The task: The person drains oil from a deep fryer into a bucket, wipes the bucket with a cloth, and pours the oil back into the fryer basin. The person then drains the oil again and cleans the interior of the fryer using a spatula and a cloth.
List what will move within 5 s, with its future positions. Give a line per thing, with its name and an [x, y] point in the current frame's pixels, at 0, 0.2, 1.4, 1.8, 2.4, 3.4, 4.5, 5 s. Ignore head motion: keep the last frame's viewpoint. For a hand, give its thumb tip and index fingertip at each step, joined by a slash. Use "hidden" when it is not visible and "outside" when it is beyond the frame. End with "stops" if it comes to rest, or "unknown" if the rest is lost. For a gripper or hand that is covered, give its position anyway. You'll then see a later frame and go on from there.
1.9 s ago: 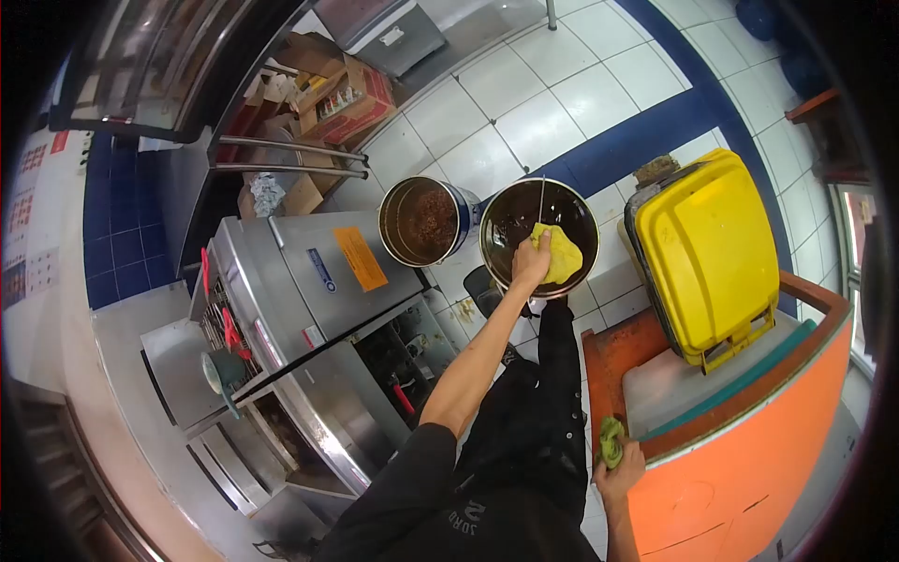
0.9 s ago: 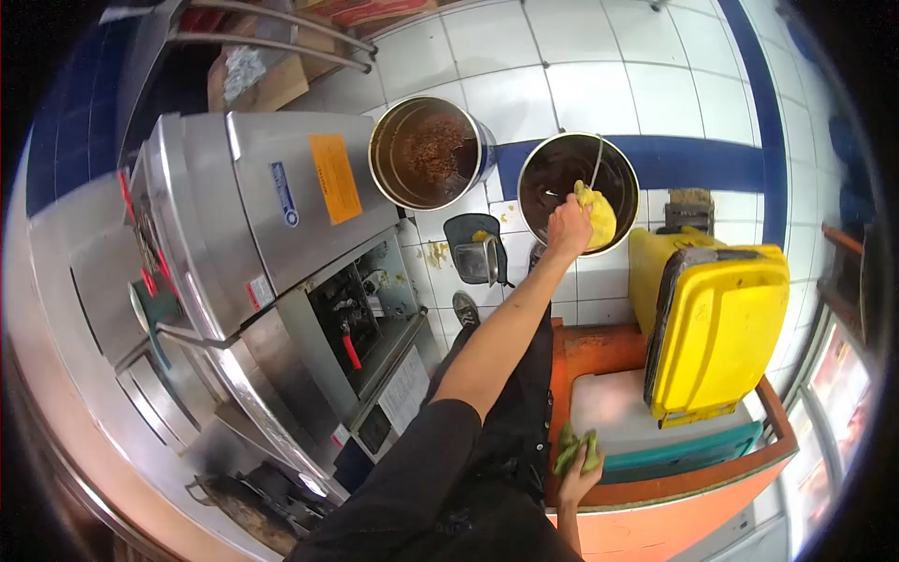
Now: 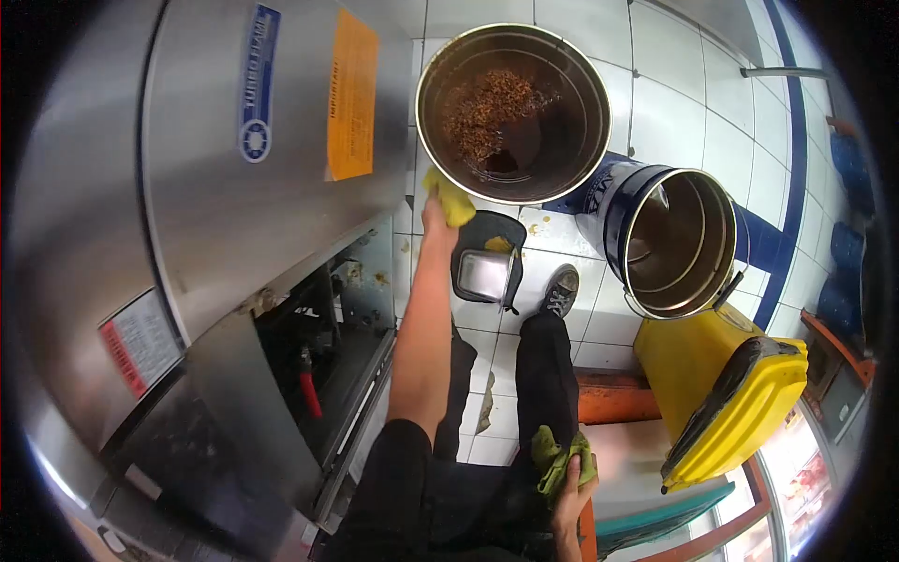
blue and white metal bucket with fried crumbs: [513, 115] [513, 115] [518, 109] [575, 195] [472, 421] [388, 361] [399, 349] [388, 358]
yellow cloth: [449, 198] [450, 192] [565, 139] [555, 258] [487, 467] [402, 399] [382, 378] [435, 398]
green cloth: [562, 461] [565, 462] [578, 494] [578, 510] [567, 502] [502, 528] [521, 528] [542, 505]
left hand: [432, 187]/[445, 181] [436, 171]/[450, 172] [557, 96]/[531, 118] [587, 166]/[525, 201] [478, 459]/[480, 448] [390, 390]/[391, 380] [382, 380]/[376, 373] [455, 427]/[433, 405]
right hand: [579, 454]/[571, 452] [584, 454]/[575, 450] [598, 489]/[594, 472] [598, 507]/[592, 491] [588, 496]/[586, 476] [519, 532]/[527, 513] [538, 527]/[540, 510] [563, 499]/[565, 476]

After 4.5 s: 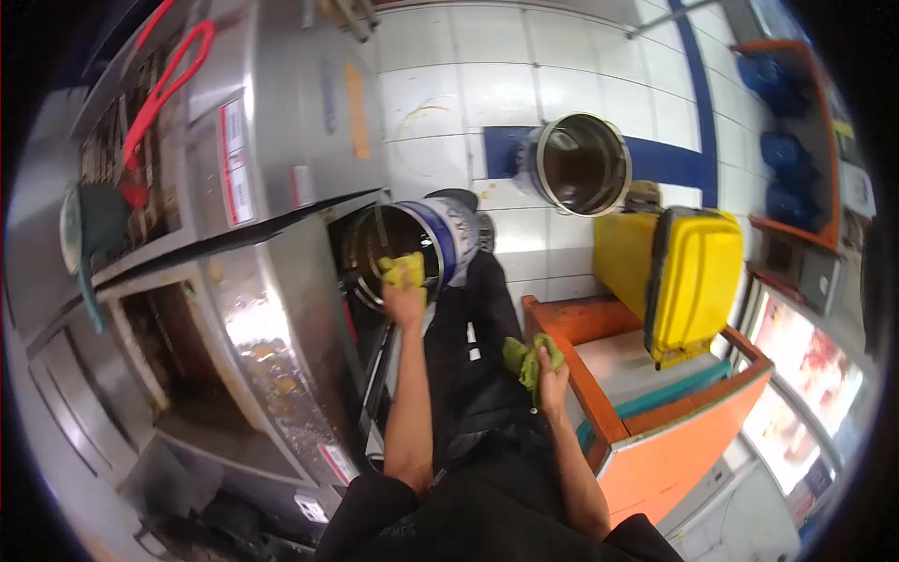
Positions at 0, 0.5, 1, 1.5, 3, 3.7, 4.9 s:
yellow cloth: [403, 271] [440, 261] [446, 330] [445, 361] [446, 347] [462, 331] [544, 427]
green cloth: [531, 360] [535, 323] [472, 280] [435, 259] [434, 260] [488, 353] [565, 439]
red drain valve handle: [348, 316] [348, 316] [348, 316] [348, 316] [348, 316] hidden [356, 285]
left hand: [404, 266]/[397, 274] [457, 280]/[440, 266] [448, 329]/[438, 328] [442, 354]/[437, 355] [442, 340]/[438, 345] [457, 346]/[466, 338] [371, 263]/[374, 259]
right hand: [542, 349]/[539, 343] [545, 307]/[542, 300] [469, 270]/[481, 270] [432, 265]/[450, 254] [438, 270]/[445, 260] [472, 344]/[475, 327] [552, 436]/[555, 420]

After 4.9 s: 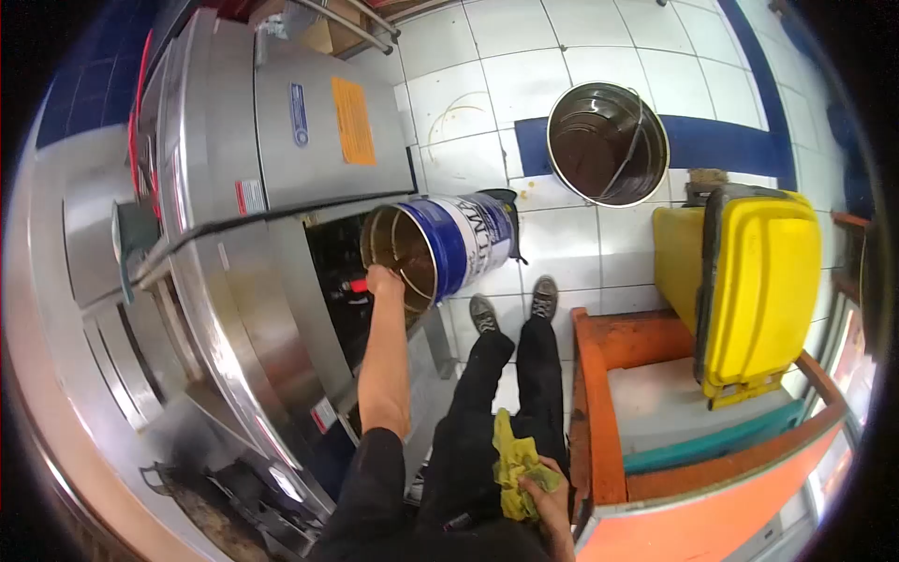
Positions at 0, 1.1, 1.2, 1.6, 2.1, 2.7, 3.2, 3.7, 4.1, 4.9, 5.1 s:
yellow cloth: [514, 464] [472, 547] [472, 547] [496, 518] [524, 481] [504, 472] hidden hidden hidden hidden [505, 474]
green cloth: [538, 485] [491, 556] [488, 555] [515, 522] [548, 484] [526, 487] hidden hidden hidden hidden hidden
left hand: [377, 265]/[383, 261] [415, 513]/[422, 510] [422, 514]/[429, 513] [423, 516]/[426, 511] [400, 509]/[409, 504] [220, 489]/[229, 485] [219, 444]/[231, 448] stops
right hand: [520, 478]/[532, 459] [474, 554]/[488, 549] [472, 553]/[484, 548] [498, 524]/[512, 512] [526, 487]/[548, 470] [499, 486]/[528, 470] unknown

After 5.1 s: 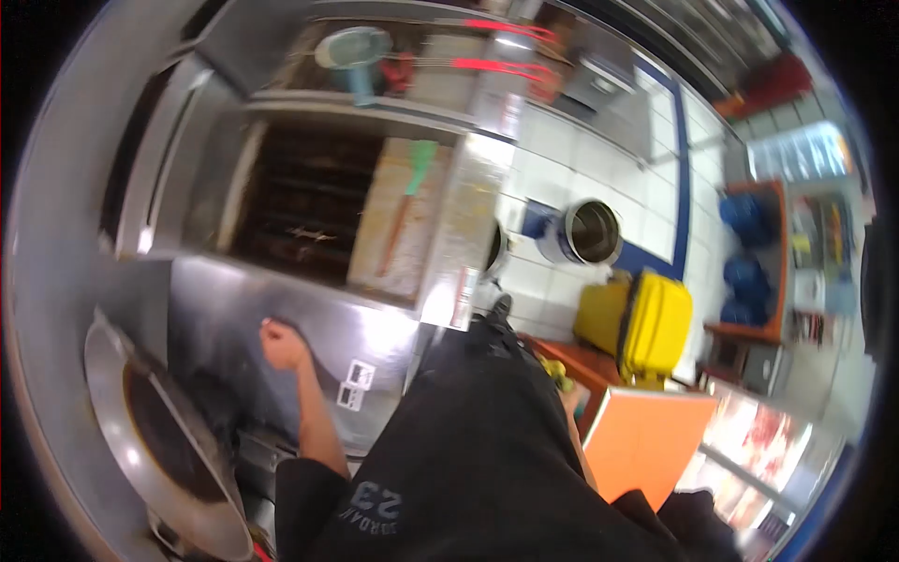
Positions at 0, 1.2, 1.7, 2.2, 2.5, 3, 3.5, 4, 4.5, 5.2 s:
yellow cloth: [553, 372] [555, 385] [547, 377] [563, 382] [562, 393] [560, 391] [561, 389] [560, 392] [563, 387] [544, 309]
green cloth: hidden hidden [555, 388] [570, 395] [570, 404] [568, 402] [570, 399] [568, 403] [570, 398] [558, 327]
red drain valve handle: [464, 245] [464, 245] [464, 245] [464, 245] [452, 243] [454, 241] [441, 254] [430, 257] [440, 252] hidden
left hand: [265, 320]/[274, 328] [268, 320]/[276, 331] [273, 317]/[283, 324] [514, 287]/[509, 294] [464, 241]/[456, 255] [469, 241]/[464, 251] [451, 273]/[434, 263] [435, 276]/[420, 259] [446, 267]/[435, 257] [550, 316]/[540, 308]
right hand: [549, 382]/[562, 379] [546, 384]/[551, 384] [545, 386]/[553, 386] [562, 393]/[573, 391] [561, 402]/[571, 397] [559, 401]/[570, 395] [561, 397]/[570, 393] [559, 401]/[569, 396] [563, 395]/[573, 392] [548, 325]/[554, 316]

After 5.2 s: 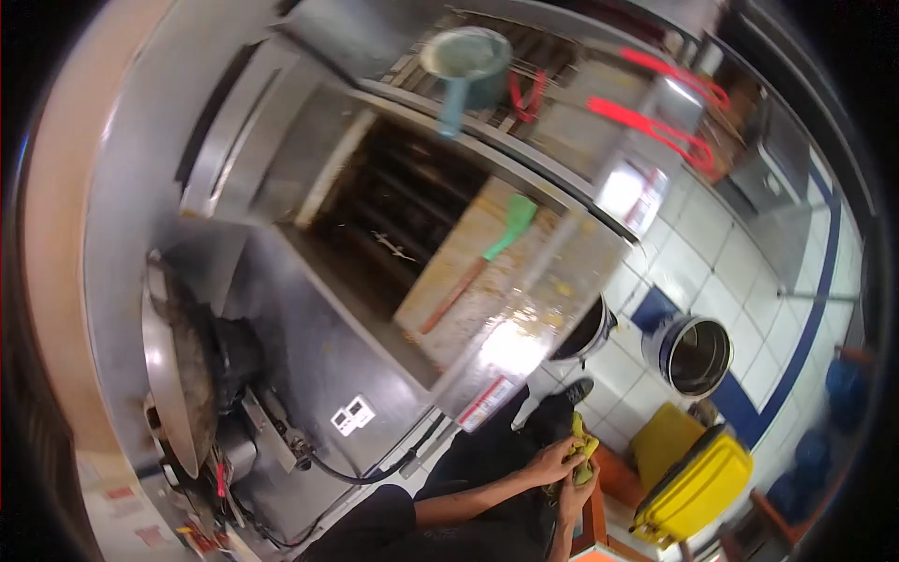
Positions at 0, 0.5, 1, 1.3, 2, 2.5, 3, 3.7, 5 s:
yellow cloth: [582, 444] [531, 477] [421, 476] [374, 447] [301, 352] [310, 347] [320, 343] [535, 503] [622, 359]
green cloth: [582, 472] [562, 486] [608, 498] [590, 511] [578, 532] [569, 529] [574, 526] [631, 496] [618, 355]
left hand: [582, 456]/[580, 439] [547, 448]/[546, 434] [424, 448]/[437, 436] [353, 412]/[367, 410] [293, 348]/[288, 347] [310, 343]/[297, 341] [313, 331]/[303, 333] [504, 507]/[501, 493] [619, 358]/[615, 352]
right hand: [572, 465]/[587, 457] [574, 482]/[565, 464] [623, 494]/[623, 482] [594, 505]/[599, 497] [577, 522]/[584, 515] [569, 517]/[575, 512] [574, 519]/[581, 513] [642, 491]/[641, 487] [624, 346]/[624, 352]

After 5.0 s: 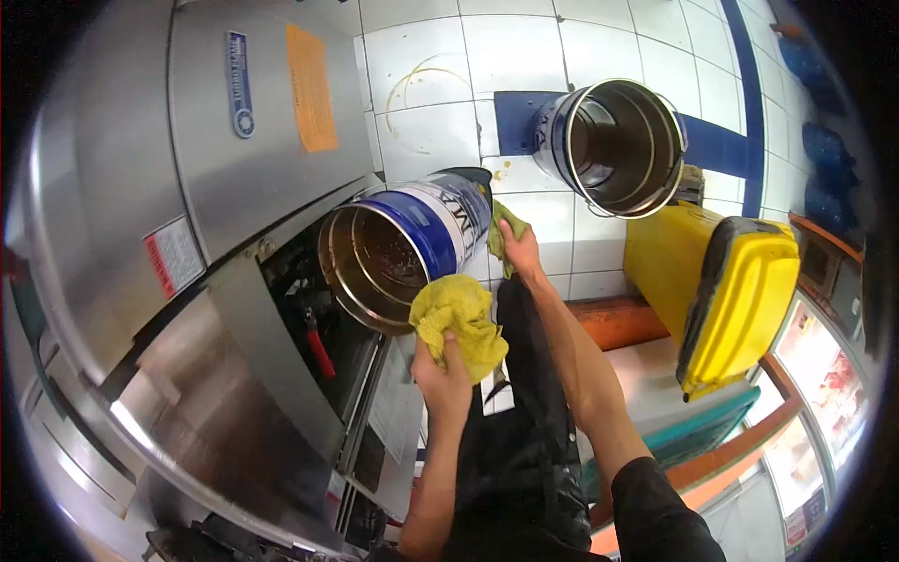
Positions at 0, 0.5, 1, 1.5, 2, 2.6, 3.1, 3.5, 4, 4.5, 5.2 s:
blue and white metal bucket with fried crumbs: [402, 250] [397, 249] [389, 252] [390, 254] [411, 258] [510, 355] outside hidden hidden hidden hidden
yellow cloth: [459, 323] [426, 244] [430, 261] [391, 293] [409, 308] [510, 486] hidden hidden hidden hidden hidden
green cloth: [504, 235] [475, 219] [472, 265] [568, 354] [572, 373] [591, 331] [620, 432] outside outside hidden hidden
left hand: [448, 332]/[442, 318] [422, 240]/[410, 234] [422, 236]/[419, 246] [370, 262]/[386, 273] [391, 275]/[408, 289] [502, 461]/[510, 442] unknown
right hand: [500, 222]/[510, 221] [476, 208]/[474, 206] [467, 260]/[458, 248] [581, 344]/[571, 329] [585, 363]/[578, 349] [602, 321]/[594, 309] [637, 417]/[612, 402] outside/[641, 541] unknown

